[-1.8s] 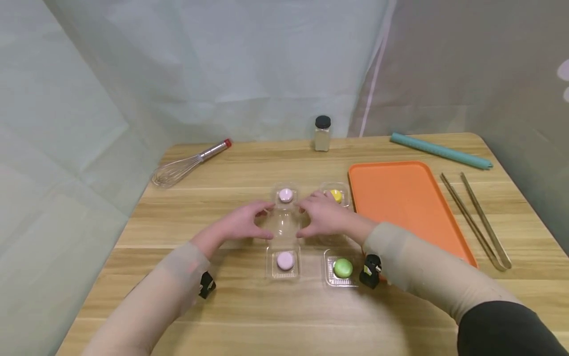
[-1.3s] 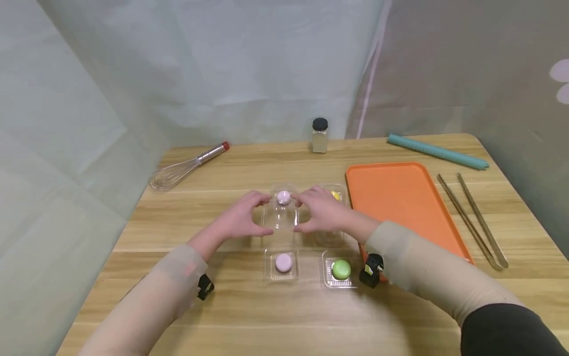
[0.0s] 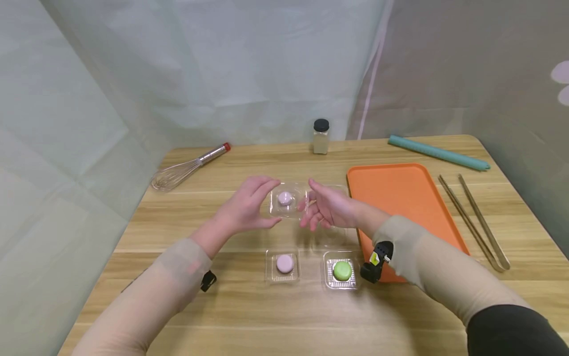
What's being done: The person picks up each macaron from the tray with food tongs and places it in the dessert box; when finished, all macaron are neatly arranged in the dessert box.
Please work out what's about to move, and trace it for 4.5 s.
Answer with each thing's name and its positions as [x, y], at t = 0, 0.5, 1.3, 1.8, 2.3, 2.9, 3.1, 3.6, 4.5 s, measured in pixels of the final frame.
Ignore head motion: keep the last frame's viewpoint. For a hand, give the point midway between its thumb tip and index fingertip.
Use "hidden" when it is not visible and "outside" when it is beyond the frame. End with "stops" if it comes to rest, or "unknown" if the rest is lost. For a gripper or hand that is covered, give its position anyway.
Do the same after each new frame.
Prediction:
clear plastic dessert box lid: [288, 201] [291, 202] [295, 207] [286, 211] [286, 217] [284, 233] [284, 243] [283, 258] [283, 265]
left hand: [270, 202] [272, 203] [276, 207] [269, 212] [269, 220] [269, 237] [268, 244] [264, 259] [264, 269]
right hand: [294, 195] [291, 196] [291, 204] [285, 213] [285, 217] [283, 237] [283, 244] [280, 257] [281, 267]

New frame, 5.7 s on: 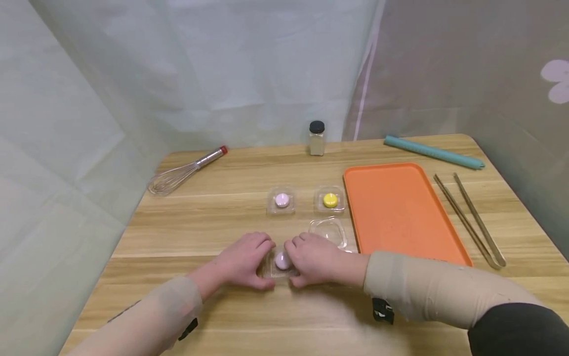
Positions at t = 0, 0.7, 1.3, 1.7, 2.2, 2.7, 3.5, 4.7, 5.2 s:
left hand: [265, 267] [266, 265] [266, 264] [263, 264] [261, 262] [274, 241] [304, 235] [313, 232] [314, 224]
right hand: [282, 268] [279, 264] [279, 262] [277, 262] [296, 236] [325, 224] [335, 230] [332, 231] [334, 222]

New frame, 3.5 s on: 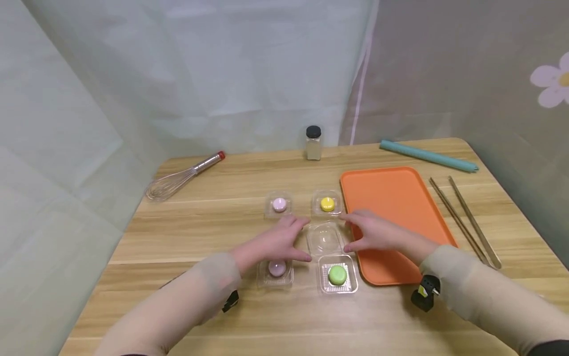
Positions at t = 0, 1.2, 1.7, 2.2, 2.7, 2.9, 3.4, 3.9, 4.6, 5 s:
clear plastic dessert box lid: [325, 239] [328, 237] [330, 230] [327, 228] [327, 222] [325, 223] stops
left hand: [301, 239] [310, 236] [311, 227] [306, 227] [308, 220] [308, 221] [308, 222] [306, 222] [309, 223] [311, 229]
right hand: [332, 233] [329, 235] [331, 226] [326, 225] [325, 219] [327, 218] [334, 213] [332, 214] [328, 217] [328, 219]

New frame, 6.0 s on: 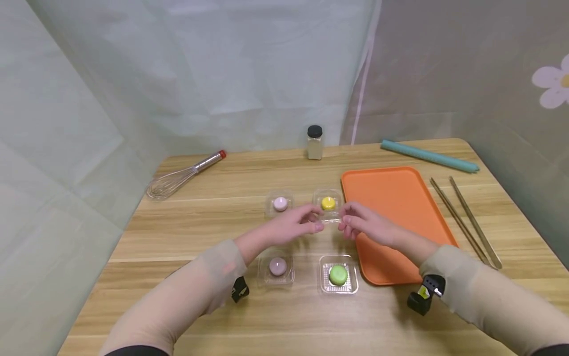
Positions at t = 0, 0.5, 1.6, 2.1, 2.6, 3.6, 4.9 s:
clear plastic dessert box lid: [329, 218] [332, 228] [338, 257] [339, 270] [339, 274] [336, 264] [336, 263]
clear box base with green macaron: [338, 275] [338, 275] [338, 275] [338, 275] [339, 276] [336, 265] [336, 264]
left hand: [314, 220] [317, 230] [323, 259] [322, 273] [319, 278] [316, 271] [317, 267]
right hand: [332, 217] [333, 232] [338, 257] [337, 270] [335, 273] [336, 268] [333, 266]

